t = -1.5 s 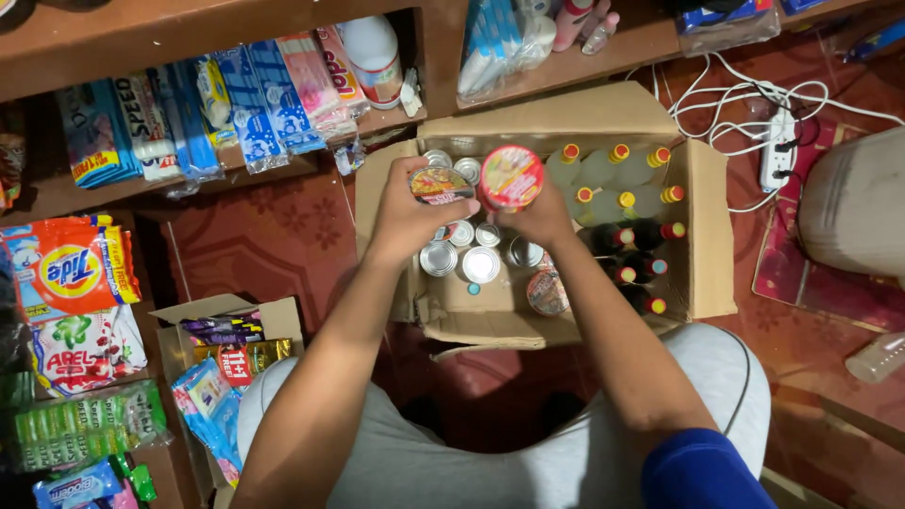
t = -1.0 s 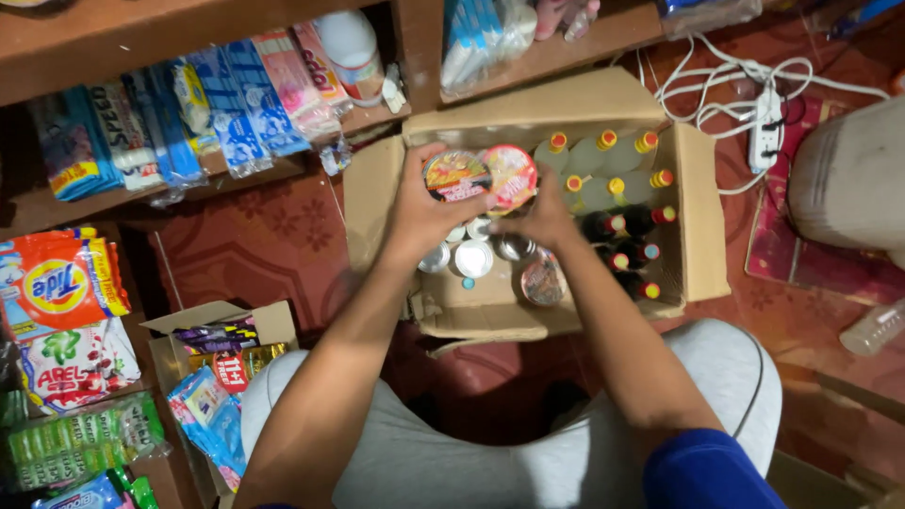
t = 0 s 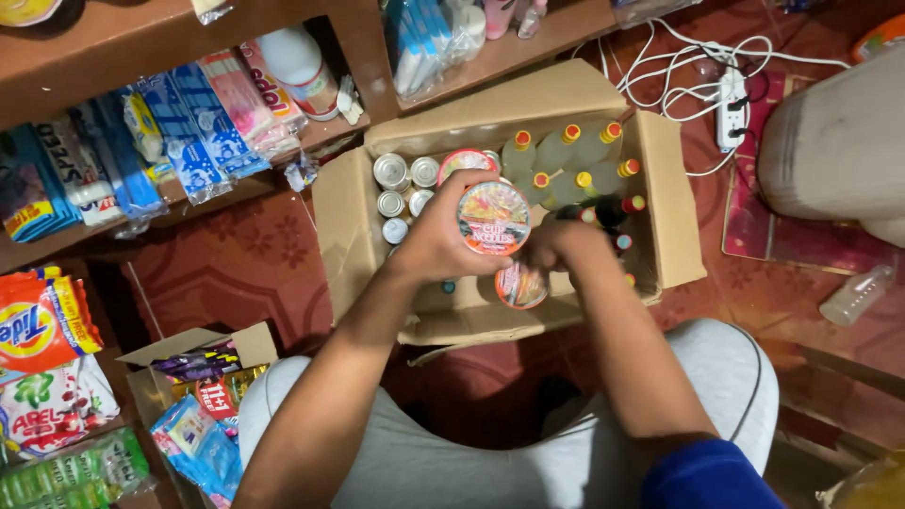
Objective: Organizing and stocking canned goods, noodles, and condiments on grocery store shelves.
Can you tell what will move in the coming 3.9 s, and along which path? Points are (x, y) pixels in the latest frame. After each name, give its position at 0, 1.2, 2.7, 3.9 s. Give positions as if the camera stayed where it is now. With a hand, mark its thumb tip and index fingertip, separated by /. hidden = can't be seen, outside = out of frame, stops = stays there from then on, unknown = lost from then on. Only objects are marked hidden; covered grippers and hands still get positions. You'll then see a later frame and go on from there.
orange-rimmed cup noodles: (493, 219) (455, 190) (456, 181) (484, 214)
orange-rimmed cup noodles: (520, 284) (428, 296) (469, 263) (512, 186)
left hand: (508, 265)/(497, 177) (453, 231)/(452, 160) (452, 219)/(459, 146) (519, 246)/(496, 155)
right hand: (537, 272)/(535, 266) (474, 291)/(467, 282) (503, 250)/(499, 264) (553, 191)/(514, 170)

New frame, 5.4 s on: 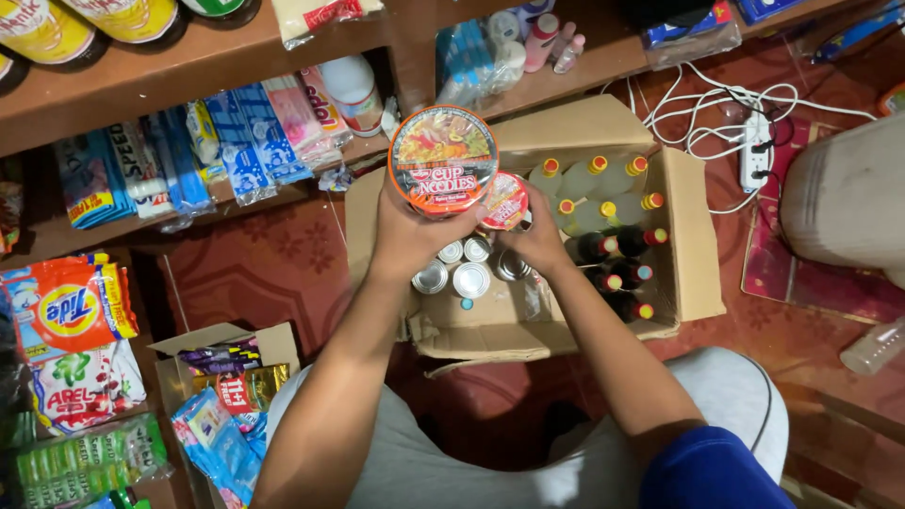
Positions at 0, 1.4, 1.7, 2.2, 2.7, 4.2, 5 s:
orange-rimmed cup noodles: (443, 161) (445, 172) (434, 159) (395, 131) hidden hidden hidden
red cup noodles stack: (502, 202) (505, 203) (502, 179) (556, 86) hidden hidden hidden
left hand: (485, 209)/(457, 158) (478, 224)/(429, 150) (468, 219)/(417, 146) (436, 194)/(395, 127) unknown
right hand: (497, 234)/(516, 180) (472, 233)/(499, 186) (468, 223)/(503, 167) (498, 181)/(525, 107) unknown

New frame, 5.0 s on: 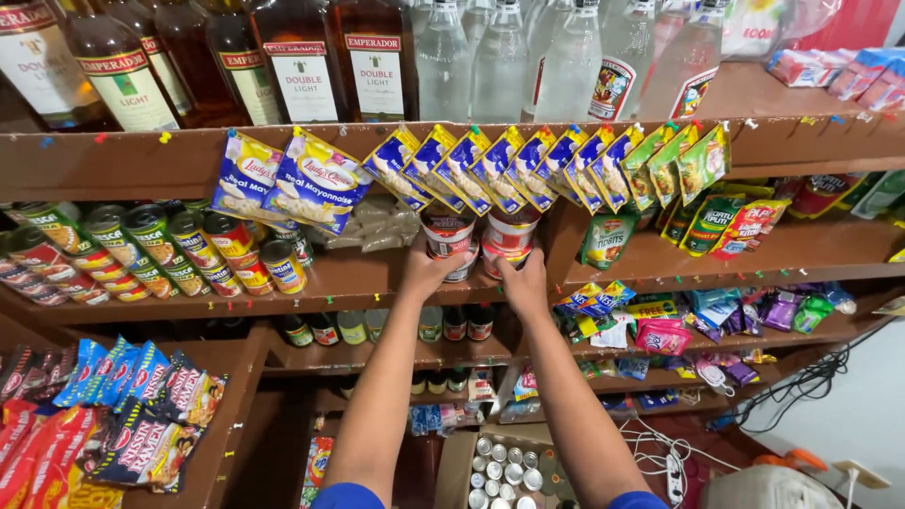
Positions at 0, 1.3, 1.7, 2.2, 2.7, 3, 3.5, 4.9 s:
left hand: (467, 255)/(451, 222) (473, 272)/(443, 235) (471, 269)/(433, 234) (472, 269)/(429, 231) (474, 273)/(437, 236) (475, 275)/(431, 233) (495, 397)/(455, 357) (571, 500)/(566, 499)
right hand: (497, 257)/(522, 247) (498, 260)/(523, 244) (499, 259)/(520, 252) (494, 265)/(527, 252) (521, 280)/(538, 266) (514, 290)/(537, 270) (525, 354)/(535, 342) outside

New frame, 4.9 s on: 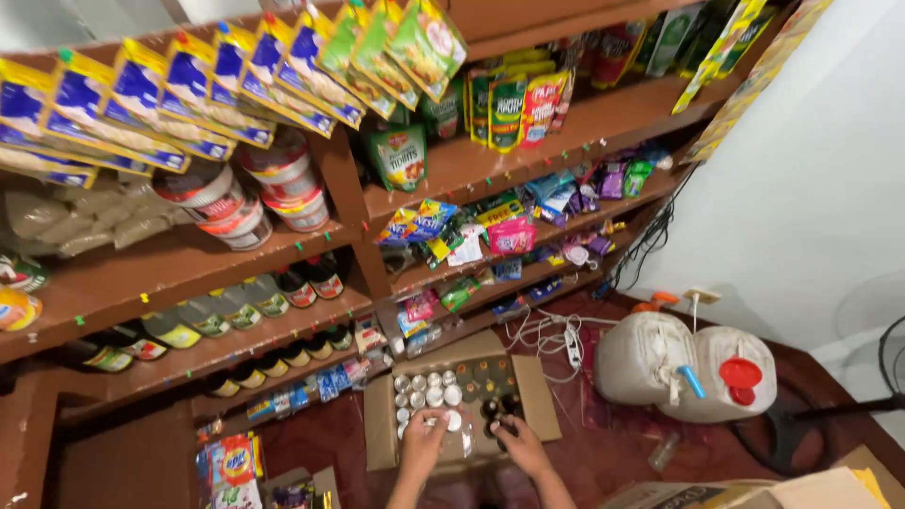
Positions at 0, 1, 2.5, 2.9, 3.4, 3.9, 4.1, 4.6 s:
yellow-label soy sauce bottle: hidden (498, 425) (498, 425) (497, 429) (491, 422) (485, 415) (475, 408) (469, 393)
left hand: (447, 417)/(445, 417) (455, 461)/(448, 459) (493, 434)/(498, 417) (492, 438)/(498, 421) (492, 434)/(497, 430) (483, 404)/(476, 399) (477, 396)/(468, 391) (462, 385)/(474, 393)
right hand: (493, 425)/(497, 421) (506, 452)/(509, 454) (524, 418)/(523, 408) (522, 419)/(522, 407) (514, 422)/(512, 407) (488, 432)/(487, 407) (474, 421)/(477, 402) (476, 395)/(477, 391)

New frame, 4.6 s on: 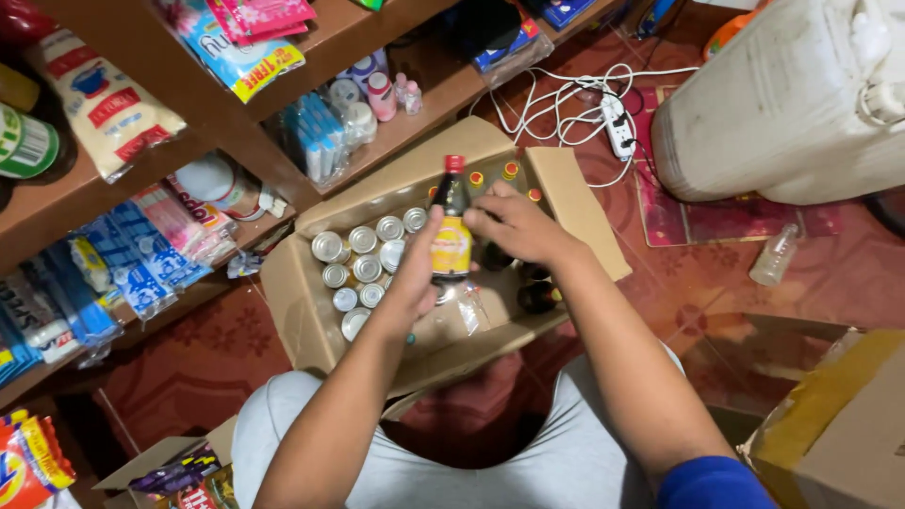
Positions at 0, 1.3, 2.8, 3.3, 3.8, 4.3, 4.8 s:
yellow-label soy sauce bottle: (451, 230) (419, 237) (268, 334) outside outside outside hidden
yellow-label soy sauce bottle: (495, 252) (491, 225) (365, 227) (302, 290) (204, 374) (133, 371) outside
left hand: (433, 210)/(465, 225) (426, 245)/(431, 222) (284, 318)/(321, 272) (234, 429)/(235, 387) outside outside outside
right hand: (471, 226)/(471, 219) (503, 189)/(524, 190) (335, 246)/(320, 205) (267, 347)/(230, 293) (153, 494)/(96, 446) outside outside

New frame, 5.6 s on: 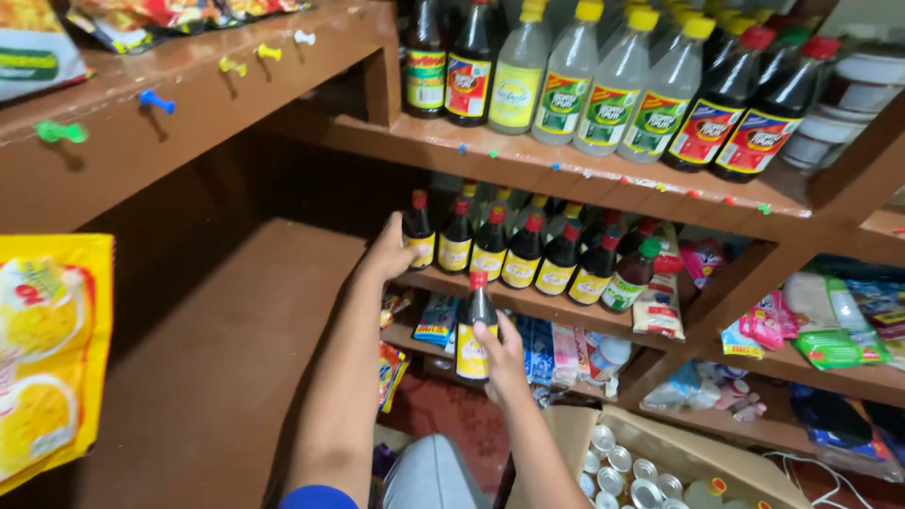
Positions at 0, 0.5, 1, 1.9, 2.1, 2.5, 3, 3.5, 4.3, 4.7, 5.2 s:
yellow-label soy sauce bottle: (477, 332) (471, 358) (458, 355) (424, 271) (418, 252) (430, 242) (430, 238) (428, 227) stops
left hand: (426, 245)/(413, 213) (423, 239)/(416, 204) (426, 242)/(407, 215) (423, 298)/(403, 263) (413, 268)/(395, 248) (429, 264)/(406, 239) (424, 261)/(407, 239) (425, 251)/(409, 233) (424, 252)/(407, 226) (424, 265)/(416, 244) (420, 253)/(420, 247)
right hand: (479, 323)/(479, 306) (473, 351)/(471, 335) (460, 348)/(459, 336) (419, 289)/(437, 254) (421, 283)/(436, 257) (429, 276)/(447, 248) (429, 270)/(444, 246) (437, 265)/(440, 250) (432, 275)/(434, 256) (412, 280)/(418, 255) (409, 276)/(418, 246)

